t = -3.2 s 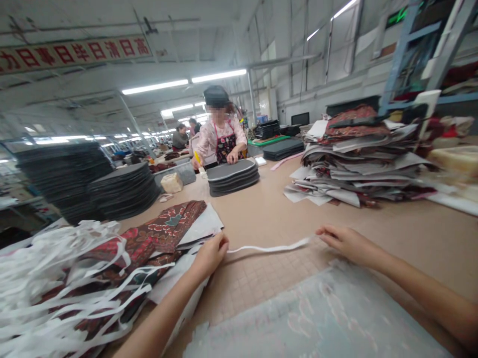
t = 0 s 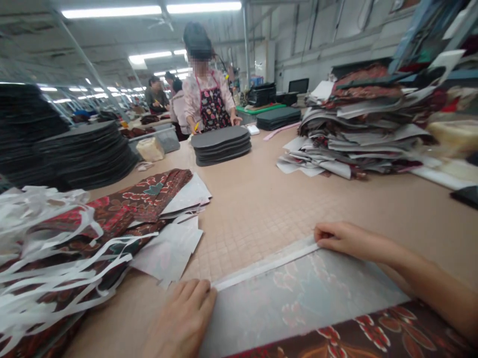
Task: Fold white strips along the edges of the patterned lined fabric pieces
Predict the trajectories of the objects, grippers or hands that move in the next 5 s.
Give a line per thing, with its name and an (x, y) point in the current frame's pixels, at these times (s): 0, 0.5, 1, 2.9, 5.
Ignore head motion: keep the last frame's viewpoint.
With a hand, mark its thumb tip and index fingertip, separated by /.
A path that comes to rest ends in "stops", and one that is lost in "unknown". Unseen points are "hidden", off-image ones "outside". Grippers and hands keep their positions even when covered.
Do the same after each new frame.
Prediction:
white fabric strip: (265, 266) (269, 263) (284, 253) (288, 254) (215, 311)
brown floral fabric piece with grey lining: (314, 313) (333, 313) (350, 322) (347, 310) (302, 269)
left hand: (202, 307)/(219, 292) (251, 287)/(267, 272) (276, 273)/(285, 265) (274, 266)/(280, 264) unknown
right hand: (320, 242)/(323, 246) (322, 242)/(321, 245) (329, 238)/(326, 241) (338, 244)/(325, 231) (225, 277)/(222, 284)

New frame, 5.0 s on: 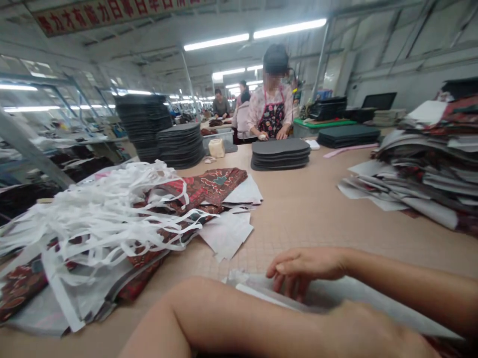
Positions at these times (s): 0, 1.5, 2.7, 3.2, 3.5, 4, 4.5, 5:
brown floral fabric piece with grey lining: (366, 303) outside outside (329, 349) (305, 349) (297, 331) (295, 329) (294, 328)
right hand: (280, 272)/(271, 278) (427, 293)/(401, 285) (418, 307)/(398, 305) (372, 296)/(356, 304) (265, 293)/(259, 295) (254, 280)/(253, 282) (245, 275)/(240, 277) (238, 269)/(239, 274)

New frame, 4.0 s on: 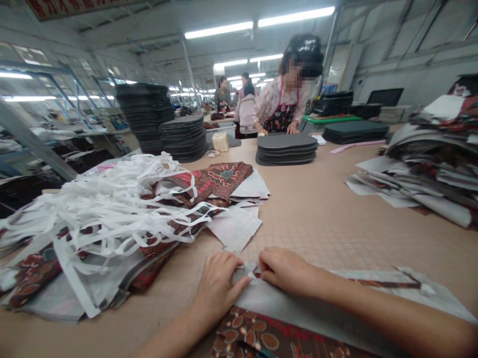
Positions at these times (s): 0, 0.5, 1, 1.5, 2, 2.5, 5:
brown floral fabric piece with grey lining: (314, 323) (312, 321) (310, 320) (316, 322) outside outside hidden
left hand: (246, 277)/(243, 270) (243, 272)/(243, 264) (250, 281)/(253, 275) (248, 280)/(256, 273) unknown
right hand: (267, 273)/(266, 275) (258, 268)/(253, 270) (250, 262)/(251, 267) (262, 266)/(260, 269) (422, 300)/(407, 300) (444, 287)/(425, 283) (195, 182)/(192, 180)

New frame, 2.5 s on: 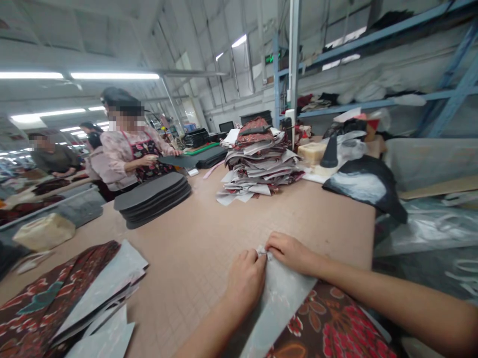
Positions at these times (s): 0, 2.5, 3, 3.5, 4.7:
white fabric strip: hidden outside hidden hidden (196, 309)
right hand: (272, 249)/(267, 254) outside unknown

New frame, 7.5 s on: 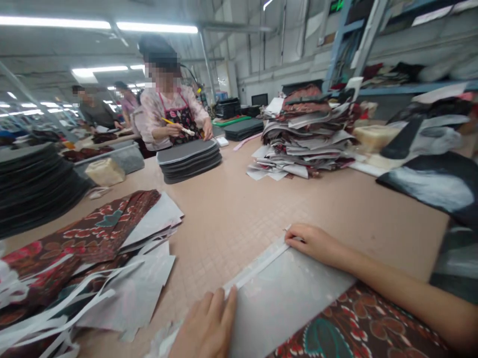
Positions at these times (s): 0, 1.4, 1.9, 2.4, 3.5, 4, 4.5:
white fabric strip: (243, 276) (251, 273) (249, 274) (265, 260) (203, 326) outside hidden
brown floral fabric piece with grey lining: (306, 313) (320, 306) (323, 302) (329, 298) (299, 284) (225, 349) (292, 308)
right hand: (289, 240)/(288, 244) (296, 254)/(290, 260) (320, 238)/(323, 242) (305, 237)/(288, 226) (242, 271)/(249, 298) (180, 345)/outside (221, 248)/(225, 260)

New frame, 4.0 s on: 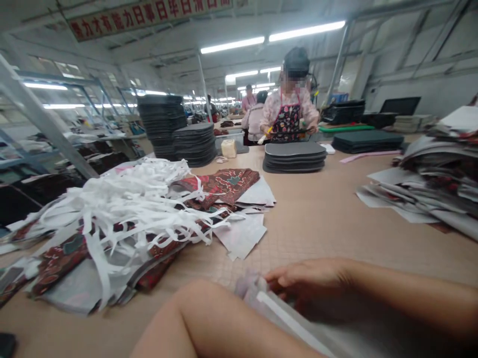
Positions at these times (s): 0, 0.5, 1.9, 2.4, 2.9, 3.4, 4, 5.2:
brown floral fabric piece with grey lining: (336, 328) outside outside (318, 347) (310, 339) (310, 338) (310, 338) outside
right hand: (281, 290)/(261, 296) (326, 248)/(318, 260) unknown

